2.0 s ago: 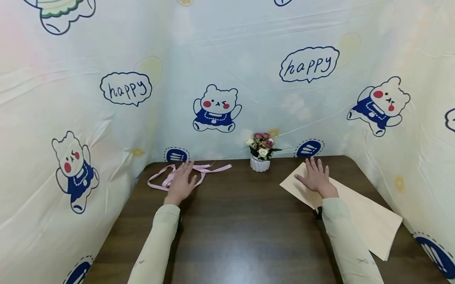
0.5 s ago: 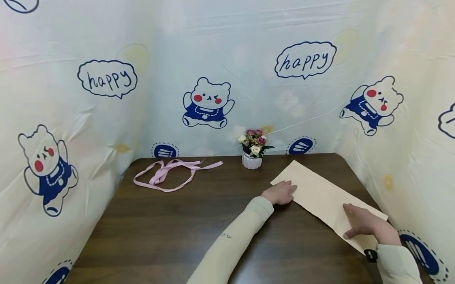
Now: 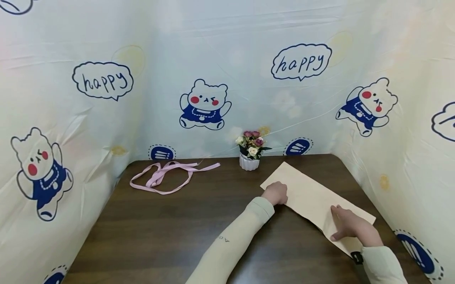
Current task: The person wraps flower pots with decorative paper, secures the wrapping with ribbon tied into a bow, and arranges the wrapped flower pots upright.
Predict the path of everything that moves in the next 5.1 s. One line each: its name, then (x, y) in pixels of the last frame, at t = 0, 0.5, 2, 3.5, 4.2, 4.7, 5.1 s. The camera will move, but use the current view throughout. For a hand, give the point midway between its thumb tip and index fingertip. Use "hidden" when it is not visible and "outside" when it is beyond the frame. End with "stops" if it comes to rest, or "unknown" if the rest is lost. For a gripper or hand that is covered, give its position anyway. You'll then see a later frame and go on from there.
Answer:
green and cream wrapping paper: (316, 204) (309, 208) (264, 219) (247, 218) stops
left hand: (276, 198) (270, 195) (252, 191) (233, 188) (217, 182) (215, 184) (214, 186)

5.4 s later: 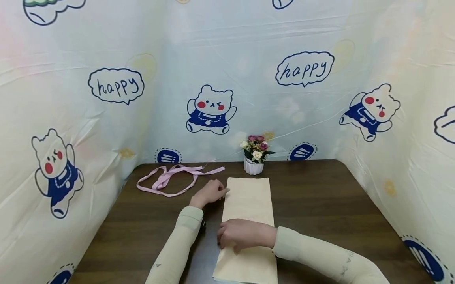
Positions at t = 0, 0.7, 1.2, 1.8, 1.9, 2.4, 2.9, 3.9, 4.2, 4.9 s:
green and cream wrapping paper: (247, 218) (247, 217) (248, 212) (241, 214) (241, 215) (248, 220) (255, 220) (264, 218) stops
left hand: (219, 195) (220, 200) (220, 190) (225, 182) (226, 182) (237, 200) (235, 209) (226, 209) stops
right hand: (224, 252) (224, 248) (225, 241) (232, 236) (234, 235) (246, 231) (256, 228) (317, 234) (316, 240) (285, 229)

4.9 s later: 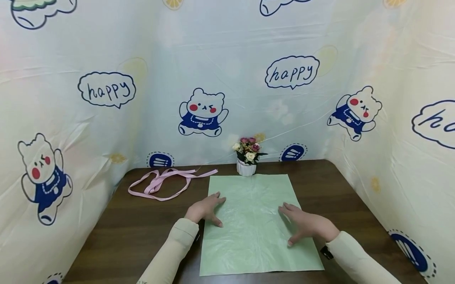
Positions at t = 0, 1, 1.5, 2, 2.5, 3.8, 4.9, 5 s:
right hand: (278, 227) (276, 232) (275, 245) (274, 259) (271, 255) unknown

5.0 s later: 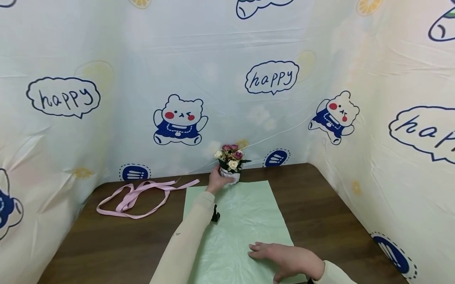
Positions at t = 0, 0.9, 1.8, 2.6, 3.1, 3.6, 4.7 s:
small white pot of flowers: (230, 166) (231, 164) (233, 163) (240, 175) (251, 186) (256, 196) (260, 206)
left hand: (222, 171) (224, 170) (223, 170) (228, 183) (235, 192) (241, 200) (243, 212)

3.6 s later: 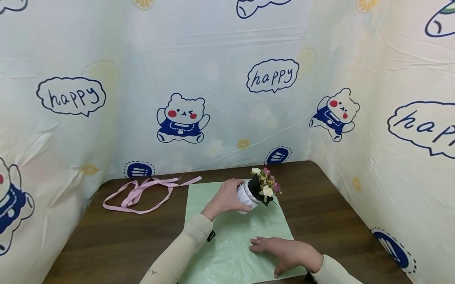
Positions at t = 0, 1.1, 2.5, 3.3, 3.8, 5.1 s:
small white pot of flowers: (257, 192) (260, 202) (264, 206) stops
left hand: (242, 196) (244, 207) (248, 209) (248, 211) (247, 210) (248, 208)

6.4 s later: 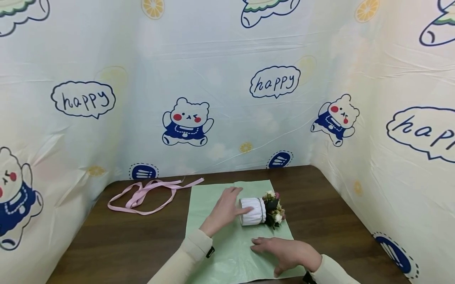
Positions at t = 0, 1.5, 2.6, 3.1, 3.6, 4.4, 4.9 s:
green and cream wrapping paper: (238, 228) (239, 228) (239, 227) (239, 229) (239, 228) (232, 226) (224, 224)
small white pot of flowers: (262, 211) (260, 210) (260, 209) (259, 209) (259, 209) (250, 208) (244, 207)
left hand: (240, 198) (183, 217) (185, 216) (183, 215) (186, 213) (191, 204) (202, 199)
right hand: (256, 264) (241, 210) stops

